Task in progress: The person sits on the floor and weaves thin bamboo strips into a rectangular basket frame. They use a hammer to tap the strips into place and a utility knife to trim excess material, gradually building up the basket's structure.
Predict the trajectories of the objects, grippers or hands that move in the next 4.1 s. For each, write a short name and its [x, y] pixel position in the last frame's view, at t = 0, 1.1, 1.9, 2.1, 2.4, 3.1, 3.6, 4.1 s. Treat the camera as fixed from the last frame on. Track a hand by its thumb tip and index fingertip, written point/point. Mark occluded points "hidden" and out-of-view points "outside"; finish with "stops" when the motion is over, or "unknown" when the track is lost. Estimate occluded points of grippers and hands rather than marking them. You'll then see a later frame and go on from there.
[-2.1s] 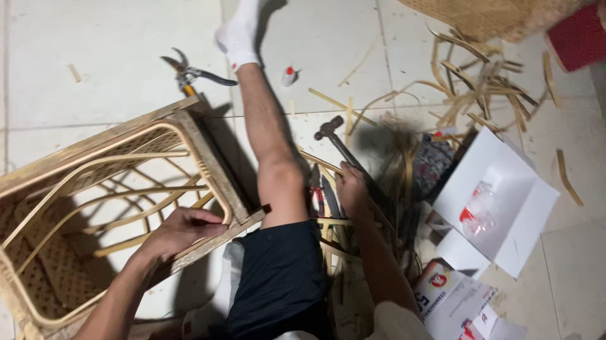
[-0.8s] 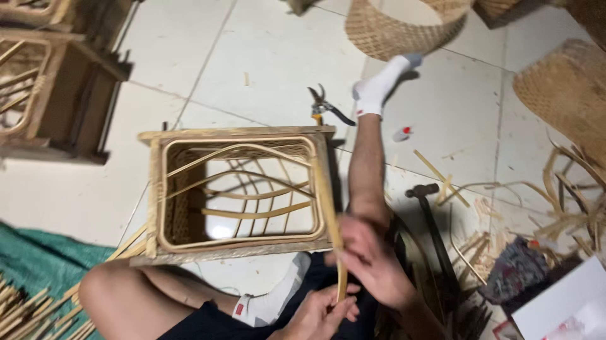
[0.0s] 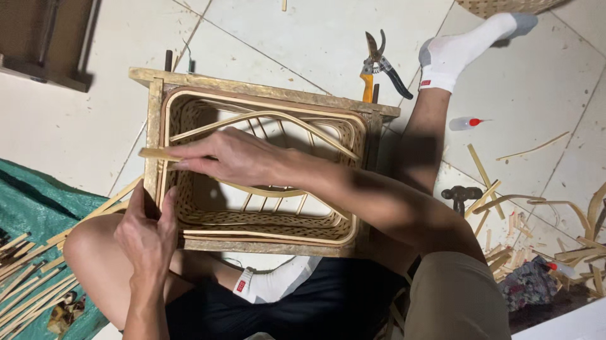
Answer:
rectangular woven basket in wooden frame: [263, 165] [287, 172] [287, 185] [287, 185] [282, 174] [263, 169] [272, 178] [283, 182]
ball-peen hammer: [460, 206] [460, 206] [460, 206] [460, 206] [460, 206] [460, 222] [467, 225] [371, 120]
long bamboo strip: [248, 176] [257, 192] [286, 189] [283, 182] [279, 176] stops
left hand: [173, 192]/[146, 181] [169, 208]/[165, 184] [221, 163]/[191, 135] [315, 136]/[293, 83] [336, 128]/[300, 103] [338, 132]/[292, 111] [340, 136]/[296, 112] [340, 127]/[306, 115]
right hand: [188, 171]/[168, 158] [199, 200]/[191, 190] [240, 185]/[244, 161] [256, 186]/[263, 179] [316, 221]/[321, 198] [452, 227]/[461, 228] [463, 223]/[472, 224] [360, 146]/[355, 114]

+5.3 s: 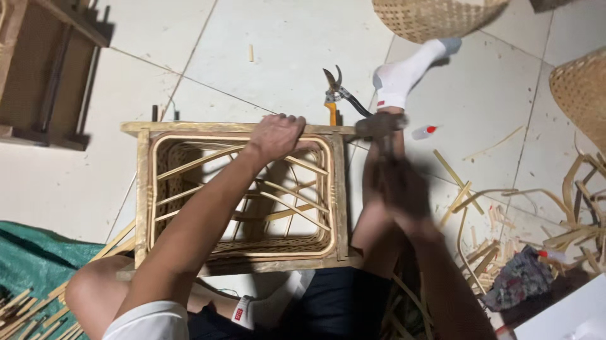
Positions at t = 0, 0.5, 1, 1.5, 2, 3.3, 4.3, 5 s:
rectangular woven basket in wooden frame: [241, 196] [243, 195] [233, 192] [237, 190] [245, 205] [244, 200] [250, 199] [246, 210]
ball-peen hammer: [388, 156] [407, 187] [465, 232] [438, 240] stops
red-handled pliers: hidden hidden [401, 255] [398, 257] [425, 251] [320, 195] [329, 212] [396, 189]
left hand: [318, 149]/[294, 131] [324, 150]/[298, 131] [306, 138]/[309, 121] [313, 141]/[306, 122] [325, 152]/[312, 128] [325, 153]/[316, 129] [331, 155]/[308, 132] [297, 159]/[284, 127]
right hand: [384, 165]/[382, 163] [393, 192]/[398, 175] [449, 225]/[455, 223] [390, 260]/[405, 264] [417, 263]/[428, 264] [314, 207]/[305, 191] [338, 210]/[323, 209] [383, 215]/[379, 214]

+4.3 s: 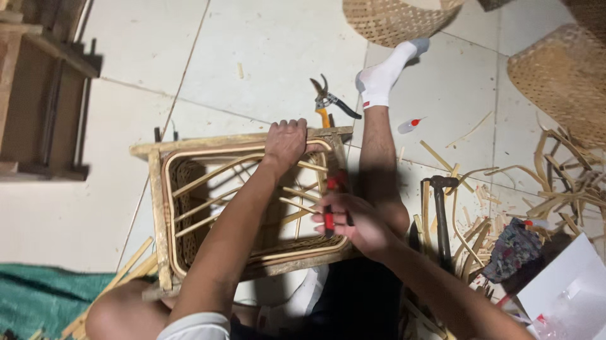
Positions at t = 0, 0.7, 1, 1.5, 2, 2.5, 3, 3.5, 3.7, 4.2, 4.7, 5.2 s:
rectangular woven basket in wooden frame: [251, 203] [250, 212] [251, 202] [246, 198] [241, 197] [243, 194] [230, 200] [230, 200] [230, 200] [230, 200] [230, 200] [229, 204]
red-handled pliers: [334, 196] [389, 169] [414, 228] [404, 232] [392, 238] stops
short bamboo strip: hidden hidden hidden hidden hidden [101, 281] [23, 246] [230, 289] [241, 283] [261, 260] [317, 178] [305, 179]
left hand: [323, 149]/[298, 130] [294, 155]/[277, 128] [243, 277]/[231, 229] [257, 276]/[240, 254] [256, 277]/[237, 251] [110, 271]/[103, 264] [41, 248]/[43, 243] [204, 303]/[188, 306] [224, 290]/[194, 304] [250, 262]/[226, 273] [276, 256]/[257, 208] [276, 272]/[262, 261]
right hand: [341, 195]/[325, 198] [380, 197]/[376, 197] [404, 235]/[418, 240] [358, 252]/[368, 239] [282, 268]/[277, 240] [303, 240]/[305, 224] [301, 247]/[303, 234] [272, 284]/[272, 269] [268, 276]/[285, 267] [284, 252]/[293, 244] [312, 178]/[314, 149] [308, 156]/[310, 136]

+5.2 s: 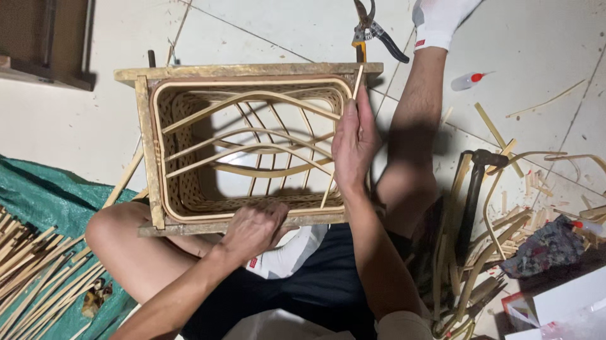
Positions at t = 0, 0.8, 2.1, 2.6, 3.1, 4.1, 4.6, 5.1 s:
short bamboo strip: [343, 137] [334, 139] [320, 132] stops
short bamboo strip: hidden hidden [96, 205] [71, 224] [197, 220] [273, 184] [285, 148] [287, 148]
left hand: [292, 225]/[280, 212] [304, 117]/[295, 94] [110, 147]/[101, 149] [117, 181]/[124, 165] [206, 203]/[174, 217] [249, 211]/[233, 158] [260, 235]/[253, 218] [262, 234]/[255, 215]
right hand: [351, 109]/[358, 85] [332, 113]/[338, 90] [371, 135]/[373, 118] [238, 189]/[228, 159] [248, 193]/[279, 190] [289, 132]/[284, 100] [314, 104]/[328, 77] [314, 98]/[323, 75]

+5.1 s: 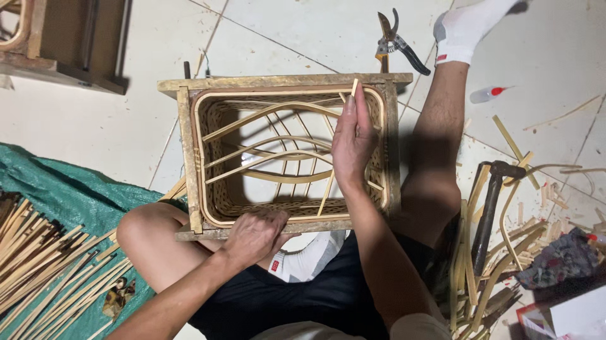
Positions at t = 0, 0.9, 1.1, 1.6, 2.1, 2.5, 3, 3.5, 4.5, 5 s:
rectangular woven basket in wooden frame: [289, 156] [293, 164] [295, 163] [289, 163] [289, 163] [289, 163] [289, 163] [289, 163] [302, 147] [292, 150]
short bamboo strip: [338, 148] [337, 162] [337, 162] [324, 138] stops
short bamboo strip: hidden hidden hidden hidden [177, 196] [144, 173] [234, 195] [264, 171] [291, 130] [281, 145]
left hand: [289, 234]/[282, 215] [297, 103]/[323, 86] [283, 99]/[321, 93] [176, 119]/[167, 113] [188, 184]/[185, 183] [171, 166]/[171, 158] [215, 205]/[187, 213] [248, 176]/[226, 191] [271, 233]/[257, 221] [278, 234]/[271, 218]
right hand: [350, 103]/[358, 81] [318, 118]/[318, 102] [316, 118]/[315, 103] [331, 130]/[341, 117] [295, 156]/[292, 131] [257, 189]/[248, 158] [262, 192]/[283, 172] [283, 172]/[300, 173] [301, 106]/[309, 74] [284, 106]/[291, 80]

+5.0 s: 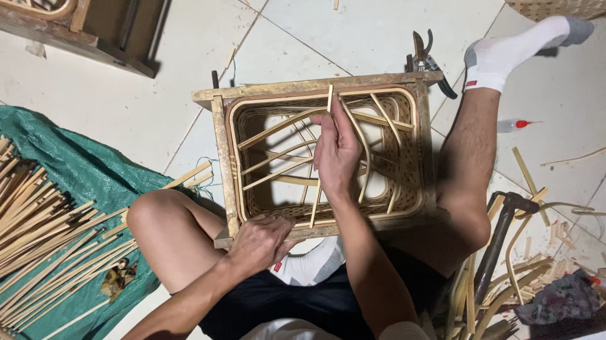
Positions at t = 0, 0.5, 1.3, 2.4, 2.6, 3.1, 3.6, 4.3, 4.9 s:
rectangular woven basket in wooden frame: [324, 159] [324, 153] [331, 150] [337, 148] stops
short bamboo strip: [322, 156] [324, 148] [321, 153] [328, 139] stops
short bamboo strip: hidden hidden hidden [175, 182] [177, 181] [190, 205] [255, 175] [267, 129] [204, 111]
short bamboo strip: hidden hidden hidden [215, 171] [215, 171] [215, 171] hidden hidden [192, 182]
left hand: [295, 239]/[290, 222] [298, 239]/[290, 219] [255, 91]/[305, 75] [170, 178]/[166, 176] [177, 188]/[175, 182] [164, 212]/[150, 193] [244, 179]/[217, 197] [166, 141]/[150, 127] [170, 191]/[168, 190]
right hand: [328, 116]/[338, 90] [328, 111]/[337, 86] [308, 109]/[305, 97] [345, 115]/[351, 109] [334, 122]/[341, 111] [213, 201]/[228, 179] [281, 171]/[298, 169] [249, 140]/[249, 105] [182, 109]/[187, 91]

